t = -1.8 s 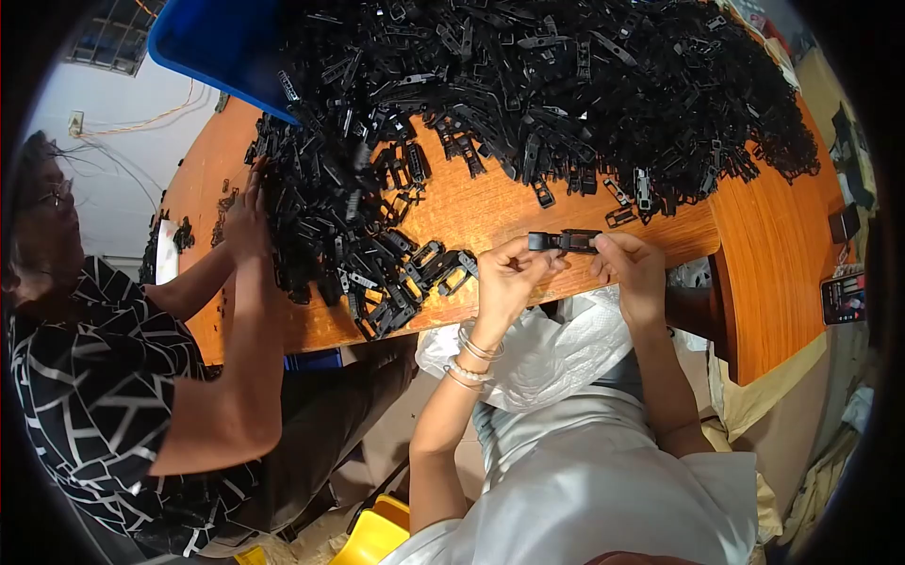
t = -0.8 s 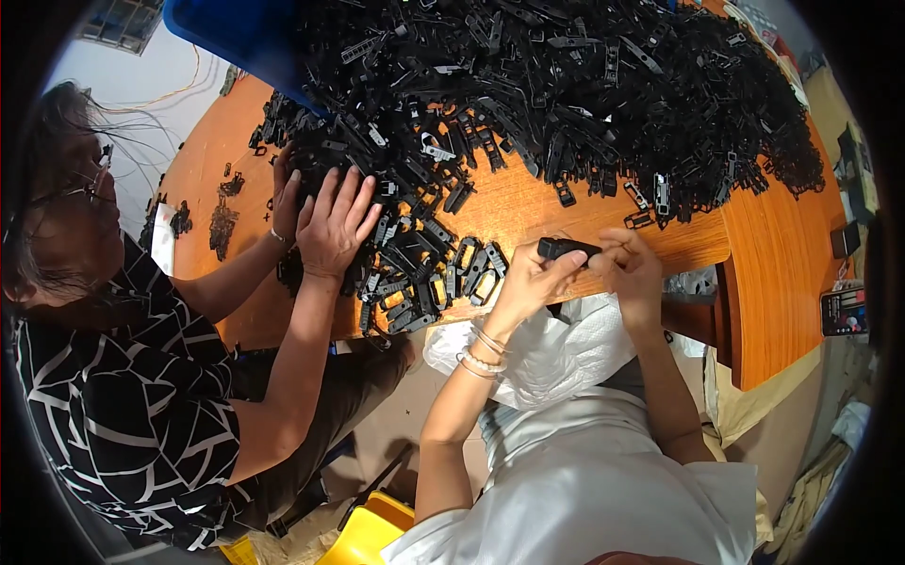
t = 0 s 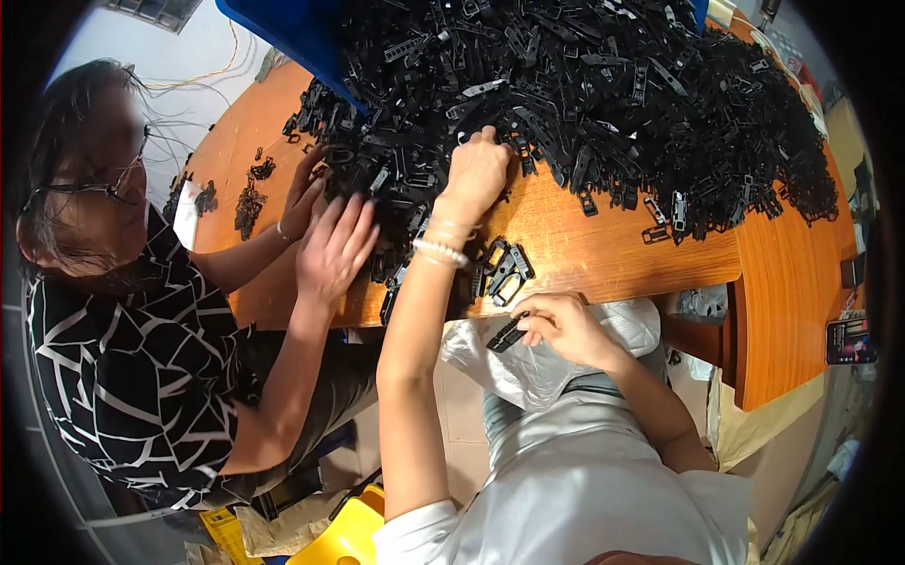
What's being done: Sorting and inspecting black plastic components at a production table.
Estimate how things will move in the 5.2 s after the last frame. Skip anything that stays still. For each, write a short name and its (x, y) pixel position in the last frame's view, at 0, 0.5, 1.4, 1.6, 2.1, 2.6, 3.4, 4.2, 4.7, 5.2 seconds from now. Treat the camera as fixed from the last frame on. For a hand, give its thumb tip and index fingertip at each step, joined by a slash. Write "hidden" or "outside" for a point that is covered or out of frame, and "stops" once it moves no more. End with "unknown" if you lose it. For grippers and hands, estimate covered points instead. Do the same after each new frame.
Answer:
black plastic clip assembly: (509, 333) (507, 313) (551, 298) (553, 294) hidden hidden hidden hidden hidden hidden
black plastic lever: hidden (459, 123) (551, 273) (554, 283) hidden hidden hidden hidden hidden hidden
black plastic clip body: hidden hidden hidden hidden (479, 252) (480, 253) (567, 261) (568, 241) (571, 192) (584, 182)
left hand: (495, 158)/(500, 154) (428, 105)/(429, 109) (544, 311)/(541, 265) (555, 317)/(549, 276) (494, 272)/(490, 266) (480, 263)/(470, 259) (511, 224)/(519, 223) (471, 128)/(465, 118) (533, 170)/(536, 164) (524, 160)/(529, 152)
right hand: (524, 320)/(512, 315) (524, 306)/(515, 299) (572, 297)/(571, 262) (576, 298)/(567, 270) (584, 291)/(575, 281) (599, 244)/(601, 239) (577, 272)/(577, 266) (586, 249)/(580, 251) (580, 201)/(584, 197) (594, 190)/(599, 187)

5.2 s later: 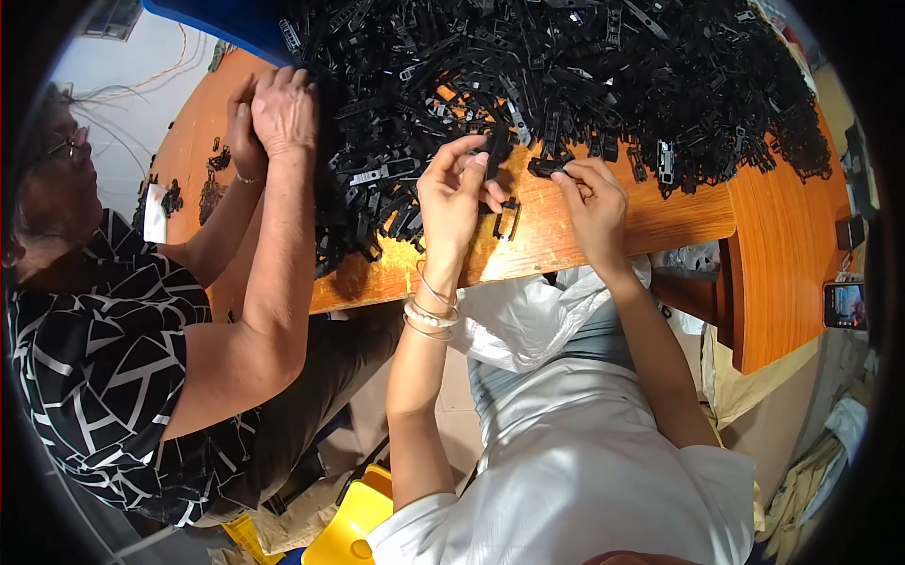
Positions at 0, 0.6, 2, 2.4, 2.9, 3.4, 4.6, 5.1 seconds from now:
black plastic clip body: (549, 168) (589, 183) (596, 197) (586, 225) (603, 243) (601, 241) (577, 229) (556, 250)
black plastic clip insert: hidden hidden hidden hidden hidden hidden (533, 261) (543, 243)
left hand: (482, 153)/(487, 142) (546, 287)/(541, 285) (567, 285)/(553, 270) (552, 206)/(552, 185) (264, 90)/(259, 90) (253, 104)/(252, 90) (525, 284)/(518, 264) (520, 260)/(519, 238)
right hand: (561, 177)/(565, 172) (605, 195)/(605, 188) (613, 208)/(609, 200) (601, 245)/(608, 230) (615, 249)/(620, 238) (609, 247)/(618, 241) (594, 237)/(590, 233) (578, 254)/(575, 250)

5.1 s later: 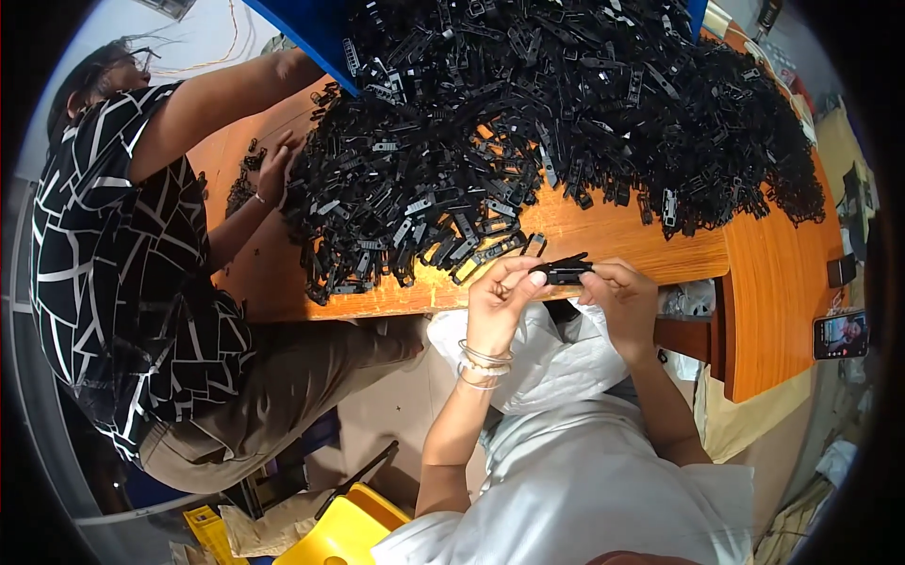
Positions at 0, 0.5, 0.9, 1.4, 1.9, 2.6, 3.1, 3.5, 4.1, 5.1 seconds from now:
black plastic clip body: (568, 271) (556, 277) (581, 247) (574, 257) (559, 240) (553, 317) hidden hidden hidden hidden
black plastic lever: hidden hidden hidden (475, 123) (555, 220) (554, 309) hidden hidden hidden hidden
black plastic clip frame: (533, 247) (533, 247) (533, 247) (533, 247) (533, 247) (533, 247) (543, 253) (556, 255) (552, 264) (583, 267)
small black plastic buckle: hidden hidden hidden hidden hidden hidden hidden (648, 215) (580, 263) hidden
left hand: (535, 276)/(536, 258) (567, 283)/(568, 278) (517, 173)/(517, 174) (478, 124)/(475, 111) (533, 259)/(539, 216) (550, 332)/(549, 302) (545, 268)/(540, 263) (558, 271)/(550, 264) (547, 267)/(559, 261) (482, 279)/(476, 273)
right hand: (588, 276)/(585, 273) (578, 282)/(579, 271) (600, 252)/(594, 257) (595, 263)/(593, 261) (584, 247)/(584, 237) (578, 324)/(568, 297) (599, 213)/(598, 202) (643, 226)/(653, 211) (602, 270)/(593, 258) (599, 277)/(598, 274)

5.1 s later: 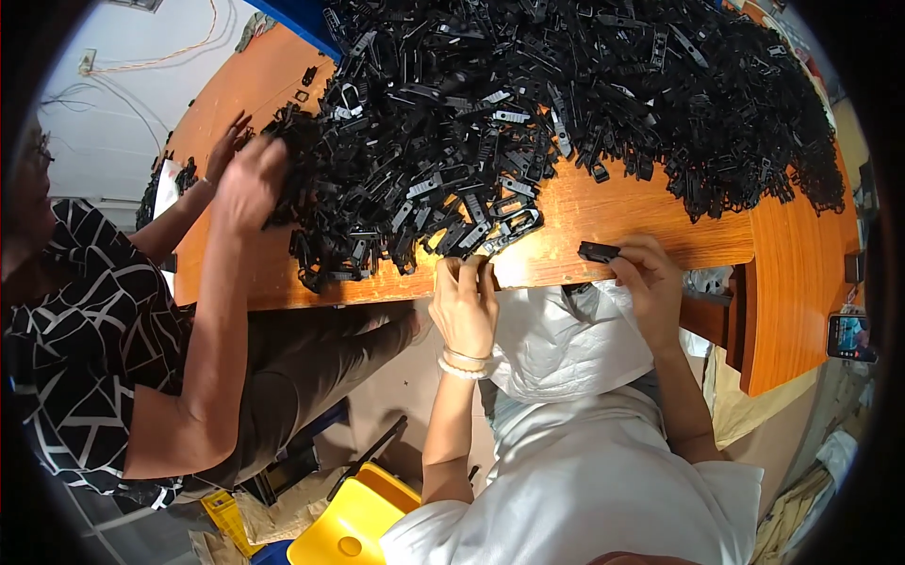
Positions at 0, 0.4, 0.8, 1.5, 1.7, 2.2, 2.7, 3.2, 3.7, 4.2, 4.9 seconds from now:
black plastic clip frame: (600, 253) (599, 263) (606, 238) (584, 224) (581, 224) (564, 233) (573, 230) (570, 234) (569, 239) (581, 226) (551, 269)
black plastic clip insert: hidden (526, 212) (566, 198) (560, 226) hidden hidden hidden hidden hidden hidden hidden
black plastic lever: hidden hidden hidden hidden hidden hidden hidden hidden hidden (480, 71) (546, 245)
left hand: (489, 263)/(481, 257) (517, 244)/(513, 224) (555, 218)/(548, 221) (569, 237)/(575, 235) (553, 205)/(574, 236) (576, 233)/(573, 246) (530, 107)/(534, 101) outside outside (502, 70)/(470, 51) (555, 290)/(539, 241)
right hand: (616, 262)/(614, 257) (613, 268)/(611, 266) (622, 246)/(617, 246) (608, 218)/(597, 225) (601, 226)/(597, 229) (587, 237)/(584, 226) (596, 229)/(589, 220) (591, 242)/(587, 231) (589, 248)/(585, 232) (599, 236)/(594, 218) (582, 274)/(575, 242)

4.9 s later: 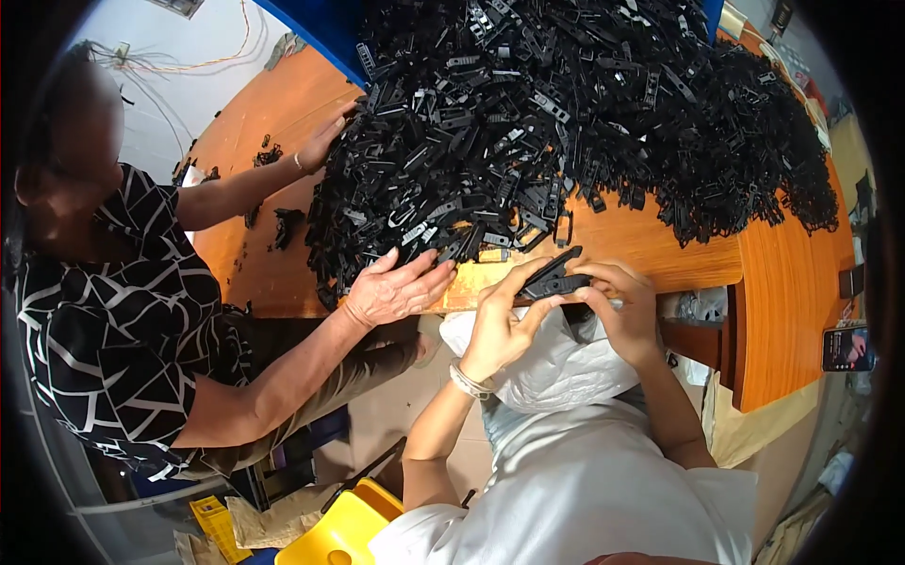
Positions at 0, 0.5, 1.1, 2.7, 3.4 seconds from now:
black plastic lever: (553, 264) (565, 289) hidden hidden hidden
large blue plastic bin: (325, 28) (325, 28) (325, 28) outside outside
left hand: (560, 303)/(548, 261) (565, 317)/(558, 283) (573, 244)/(561, 245) (365, 56)/(351, 65) (406, 46)/(385, 53)
right hand: (583, 290)/(577, 262) (587, 303)/(586, 279) (593, 283)/(589, 274) (729, 22)/(735, 18) unknown

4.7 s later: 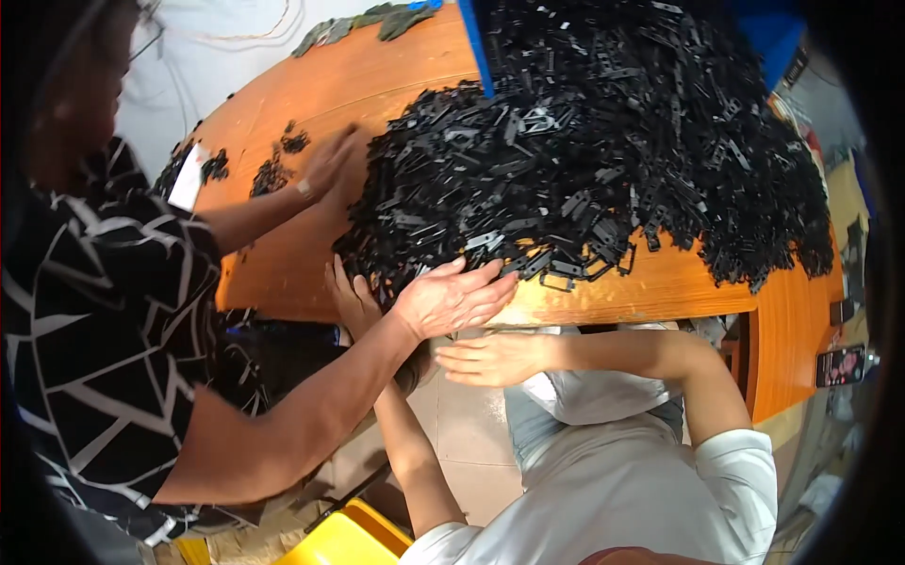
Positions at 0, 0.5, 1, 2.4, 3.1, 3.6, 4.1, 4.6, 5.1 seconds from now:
heap of black plastic parts: (580, 162) (579, 165) (593, 160) (564, 178) stops
tiny black plastic scraps: hidden hidden (236, 280) (236, 280) (255, 277) hidden hidden hidden hidden
left hand: (353, 282)/(331, 264) (384, 246)/(366, 230) (439, 221)/(418, 209) (350, 250)/(331, 245) (233, 278)/(231, 283) (317, 277)/(314, 263) (413, 350)/(408, 333) (596, 396)/(602, 368) (633, 389)/(641, 363)
right hand: (472, 380)/(448, 371) (446, 328)/(433, 317) (498, 308)/(491, 298) (525, 317)/(510, 302) (573, 335)/(551, 323) (452, 400)/(443, 400) (411, 331)/(384, 342) (580, 331)/(549, 345) (682, 378)/(675, 373)

